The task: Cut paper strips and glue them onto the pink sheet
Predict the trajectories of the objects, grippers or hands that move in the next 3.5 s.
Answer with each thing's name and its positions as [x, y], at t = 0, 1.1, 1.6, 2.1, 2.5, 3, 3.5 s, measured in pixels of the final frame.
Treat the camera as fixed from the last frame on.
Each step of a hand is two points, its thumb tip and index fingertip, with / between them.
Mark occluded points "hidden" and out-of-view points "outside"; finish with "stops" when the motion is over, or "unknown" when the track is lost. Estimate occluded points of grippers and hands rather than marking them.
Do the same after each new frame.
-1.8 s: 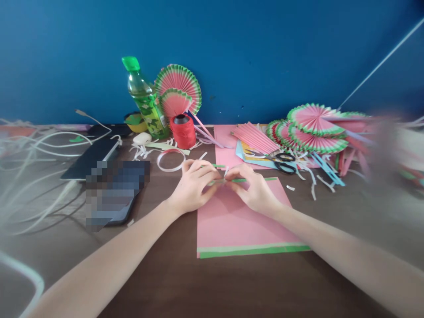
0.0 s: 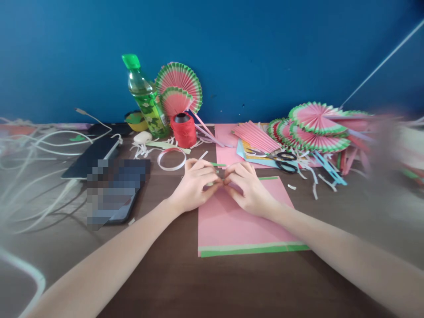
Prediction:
thin green paper strip with white backing: [222, 180] [223, 179] [214, 171] [210, 165] [211, 162] [215, 173] [227, 187]
pink sheet with green edges: [247, 216] [247, 216] [247, 216] [247, 216] [256, 212] [246, 242] [246, 242]
left hand: [221, 183]/[219, 188] [217, 179]/[216, 185] [213, 173]/[213, 178] [208, 164]/[209, 168] [209, 158]/[210, 164] [230, 175]/[230, 181] [216, 182]/[217, 191]
right hand: [227, 186]/[226, 189] [237, 179]/[235, 184] [251, 159]/[247, 164] [249, 155]/[251, 157] [240, 181]/[241, 185] [238, 163]/[242, 192] [259, 185]/[264, 193]

